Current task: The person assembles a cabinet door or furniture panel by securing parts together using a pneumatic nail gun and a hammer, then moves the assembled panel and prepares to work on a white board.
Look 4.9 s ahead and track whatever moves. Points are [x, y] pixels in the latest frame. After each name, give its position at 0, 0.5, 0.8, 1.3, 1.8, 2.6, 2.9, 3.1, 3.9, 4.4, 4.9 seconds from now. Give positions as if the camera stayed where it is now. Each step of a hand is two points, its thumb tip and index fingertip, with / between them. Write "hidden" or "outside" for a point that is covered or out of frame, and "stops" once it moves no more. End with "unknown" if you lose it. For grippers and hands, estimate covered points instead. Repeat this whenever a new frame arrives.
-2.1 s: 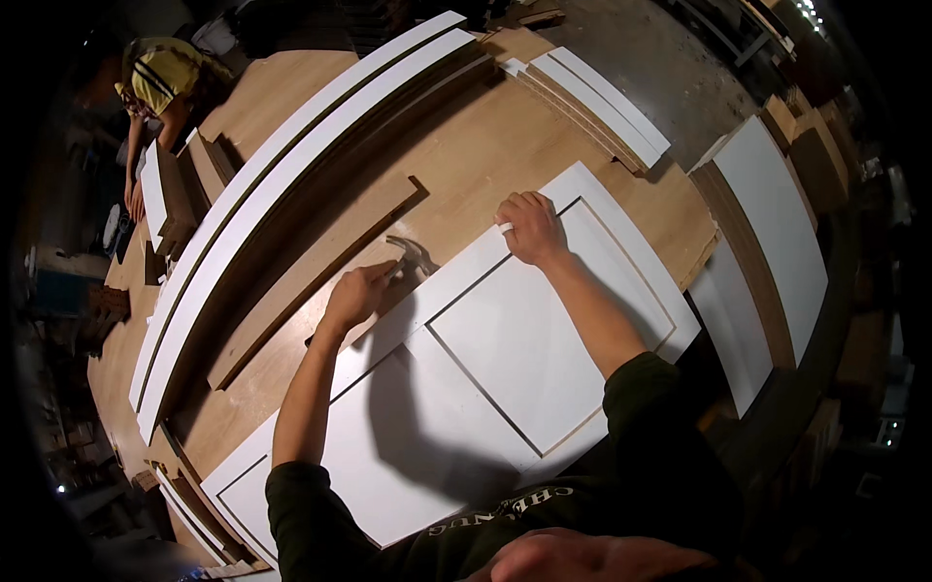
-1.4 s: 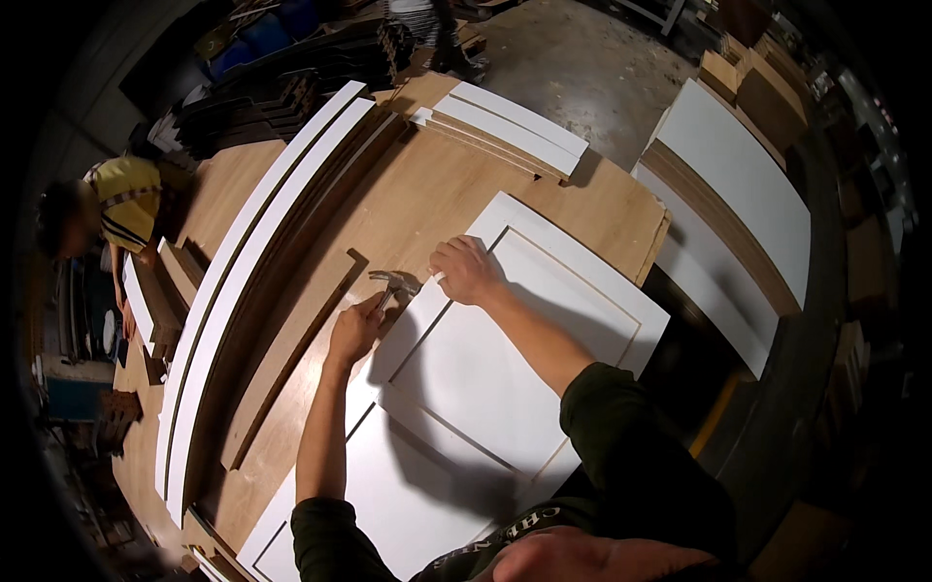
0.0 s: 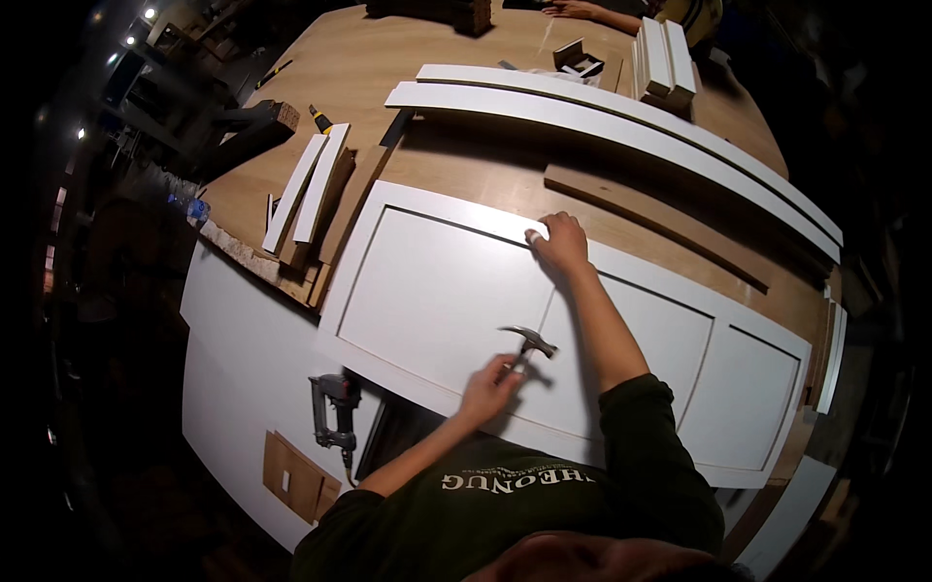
claw hammer: [517, 359] [463, 187] [496, 192] [500, 198] [497, 185] [521, 209] [406, 244] [317, 339] [303, 425] [312, 467] [312, 467]
white three-panel cabinet door: [561, 338] [582, 342] [575, 335] [578, 331] [579, 340] [586, 349] [556, 327] [556, 327] [556, 327] [556, 327] [582, 330]
left hand: [517, 373]/[513, 359] [459, 198]/[468, 183] [491, 201]/[505, 195] [496, 203]/[508, 197] [490, 200]/[502, 192] [514, 216]/[524, 208] [411, 255]/[416, 246] [334, 347]/[332, 337] [313, 422]/[308, 420] [331, 429]/[314, 420] [442, 384]/[445, 348]
right hand: [536, 235]/[547, 227] [552, 234]/[555, 234] [558, 239]/[555, 236] [558, 238]/[556, 235] [573, 248]/[575, 251] [574, 248]/[578, 248] [589, 273]/[616, 247] [619, 269]/[637, 245] [579, 342]/[594, 313] [553, 350]/[591, 334] [514, 344]/[560, 318]

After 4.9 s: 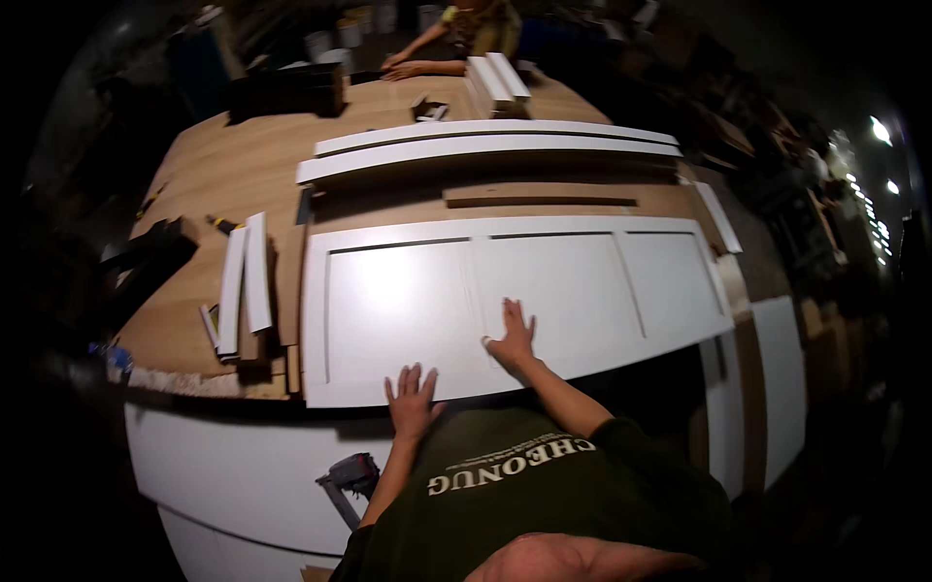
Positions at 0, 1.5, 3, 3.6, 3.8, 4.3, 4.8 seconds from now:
grey pneumatic nail gun: [349, 483] hidden [355, 488] [341, 489] [324, 451] [435, 205] [450, 206]
white three-panel cabinet door: [532, 298] [557, 273] [541, 286] stops
left hand: [446, 405]/[434, 369] [418, 382]/[406, 350] [352, 508]/[333, 505] [353, 488]/[336, 490] [326, 448]/[318, 448] [431, 221]/[424, 213] [451, 219]/[443, 216]
right hand: [485, 339]/[509, 301] [609, 290]/[635, 278] [493, 324]/[497, 294] [502, 298]/[515, 269] [489, 285]/[504, 253] [477, 284]/[492, 243] [480, 287]/[485, 262]

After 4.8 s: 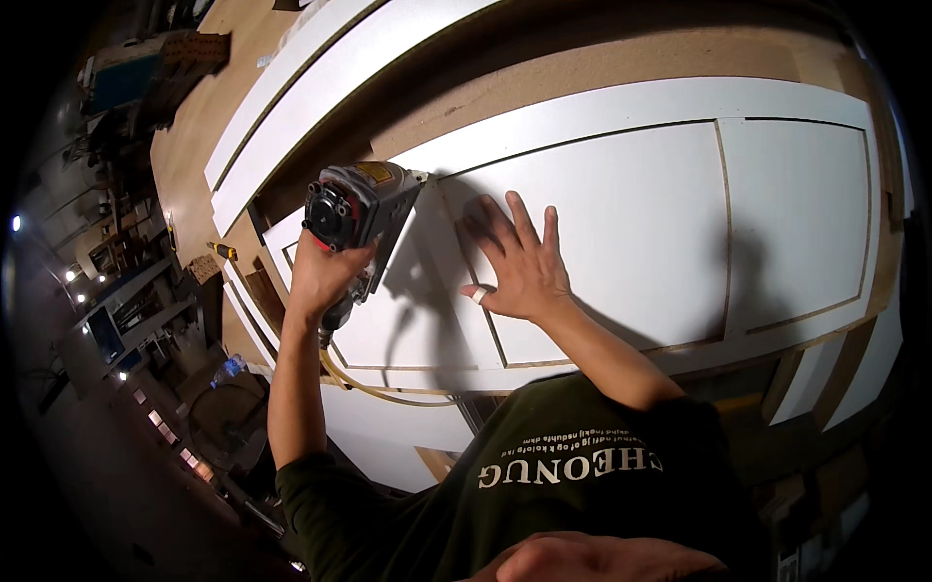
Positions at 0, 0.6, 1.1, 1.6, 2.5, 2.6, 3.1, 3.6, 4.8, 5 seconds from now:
grey pneumatic nail gun: [357, 226] [356, 224] [320, 238] [338, 237] [363, 413] [378, 427] [440, 415] [428, 415] hidden hidden
white three-panel cabinet door: [597, 240] [597, 240] [597, 240] [597, 240] [597, 240] [597, 240] [597, 240] [594, 226] [599, 214] [567, 213]
left hand: [372, 241]/[364, 227] [368, 240]/[362, 229] [343, 257]/[335, 246] [357, 253]/[348, 242] [373, 408]/[365, 402] [386, 424]/[383, 420] [442, 407]/[431, 410] [413, 397]/[405, 400] [468, 344]/[447, 320] [467, 346]/[448, 325]
right hand: [468, 288]/[476, 228] [468, 286]/[475, 231] [469, 287]/[474, 229] [470, 288]/[474, 227] [472, 265]/[475, 205] [477, 254]/[479, 198] [554, 356]/[539, 321] [546, 344]/[541, 321] [566, 342]/[580, 315] [569, 336]/[581, 311]

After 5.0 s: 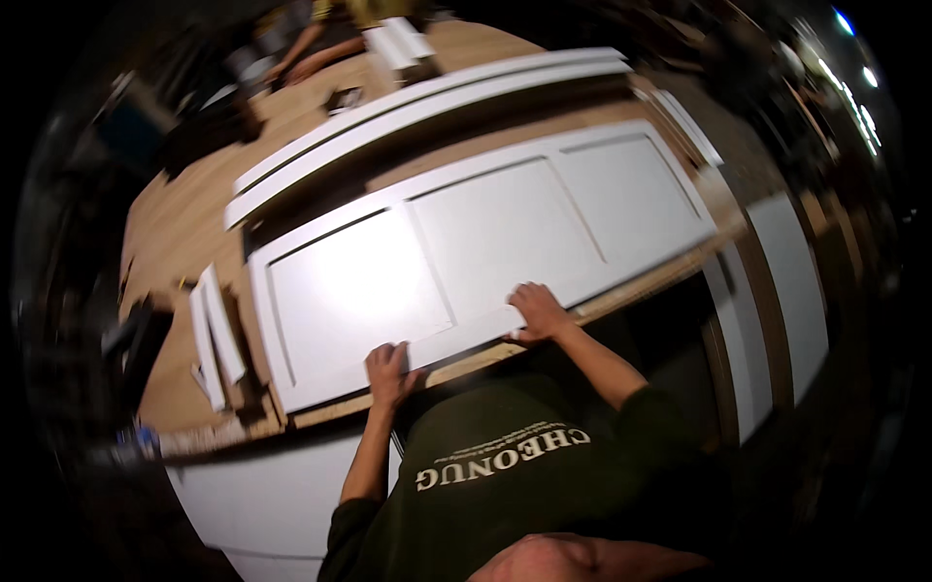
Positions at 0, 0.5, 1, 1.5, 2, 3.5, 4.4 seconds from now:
claw hammer: [405, 564] [405, 564] [405, 564] [344, 554] [264, 529] [158, 198] [148, 218]
white three-panel cabinet door: [488, 244] [449, 270] [414, 180] [413, 169] [426, 199] [436, 168] [439, 209]
left hand: [420, 371]/[404, 345] [399, 319]/[359, 312] [374, 535]/[366, 537] [385, 530]/[381, 531] [285, 522]/[278, 520] [178, 244]/[158, 237] [186, 260]/[170, 249]
right hand: [509, 334]/[513, 303] [572, 223]/[573, 196] [531, 95]/[508, 64] [511, 100]/[499, 86] [472, 133]/[482, 112] [456, 168]/[484, 127] [460, 183]/[488, 139]

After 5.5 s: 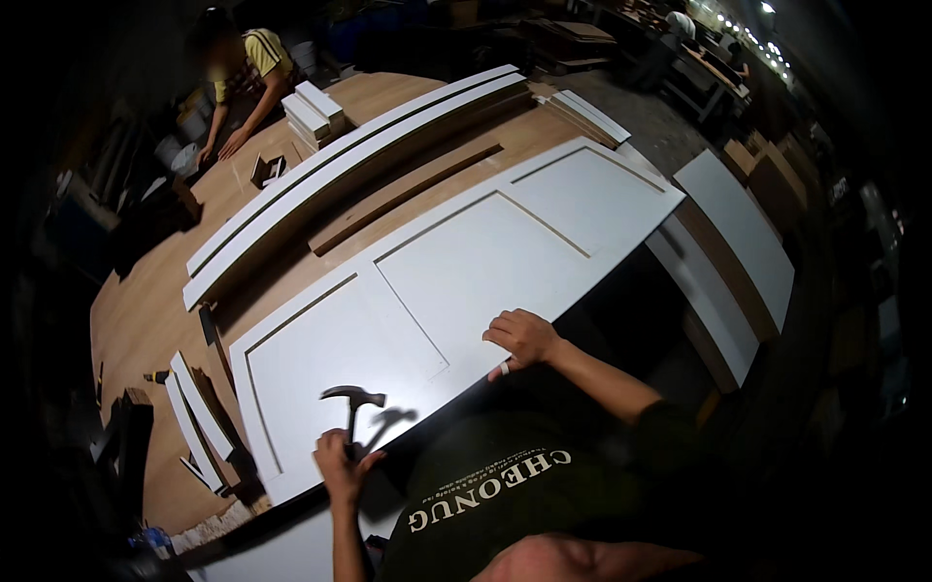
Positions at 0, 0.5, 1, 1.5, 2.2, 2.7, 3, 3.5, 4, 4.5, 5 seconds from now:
claw hammer: [351, 425] [399, 362] [418, 353] [361, 380] [319, 323] [328, 299] [341, 303] [334, 281] [333, 281] [346, 290] [324, 310]
white three-panel cabinet door: [466, 284] [457, 285] [463, 289] [473, 295] [472, 312] [468, 314] [466, 315] [469, 319] [465, 309] stops
left hand: [383, 455]/[346, 439] [396, 378]/[394, 377] [410, 369]/[413, 345] [373, 393]/[367, 385] [316, 334]/[315, 324] [328, 314]/[331, 300] [328, 314]/[331, 299] [328, 302]/[332, 290] [325, 298]/[324, 285] [334, 301]/[335, 286] [318, 323]/[319, 308]
right hand: [491, 375]/[491, 337] [497, 361]/[484, 334] [499, 362]/[488, 334] [508, 366]/[502, 344] [385, 271]/[394, 271] [386, 270]/[394, 273] [385, 269]/[392, 272] [387, 271]/[393, 273] [393, 259]/[401, 260] [394, 260]/[399, 261] [394, 266]/[395, 269]

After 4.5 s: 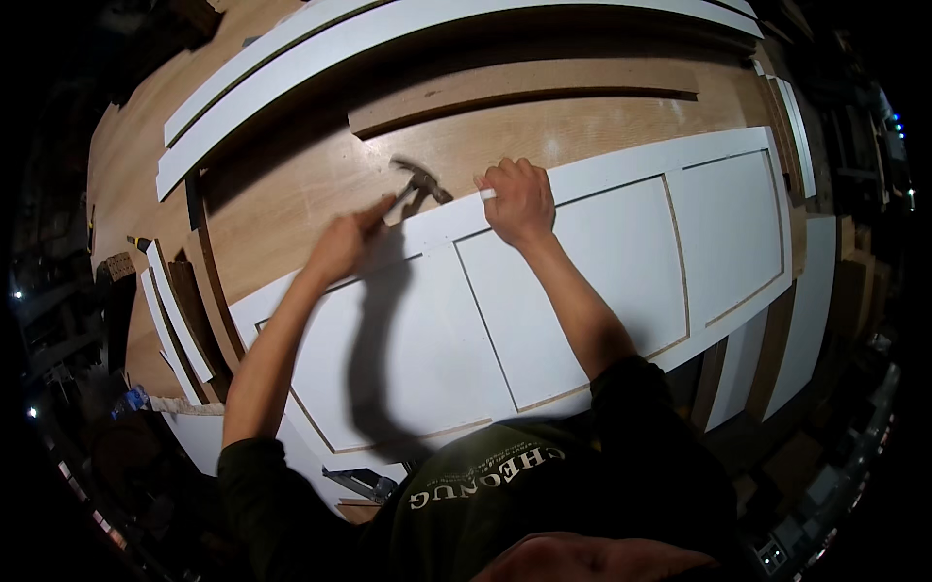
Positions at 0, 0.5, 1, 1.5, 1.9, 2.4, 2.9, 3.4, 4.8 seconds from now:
claw hammer: [396, 201] [357, 215] [389, 199] [474, 158] [595, 133] [587, 100] [612, 136] [673, 98] [423, 490]
white three-panel cabinet door: [546, 291] [550, 285] [578, 268] [576, 274] [596, 255] [637, 281] [666, 279] [679, 294] [509, 489]
left hand: [373, 216]/[382, 188] [342, 236]/[350, 207] [378, 211]/[384, 188] [464, 175]/[475, 154] [574, 148]/[589, 126] [590, 135]/[591, 110] [603, 143]/[604, 128] [674, 107]/[674, 97] [427, 483]/[412, 489]
right hand: [487, 182]/[494, 185] [482, 189]/[483, 190] [597, 141]/[610, 137] [655, 150]/[652, 140] [661, 147]/[663, 140] [675, 167]/[676, 163] [676, 166]/[675, 162] [660, 159]/[665, 160] [566, 367]/[552, 345]

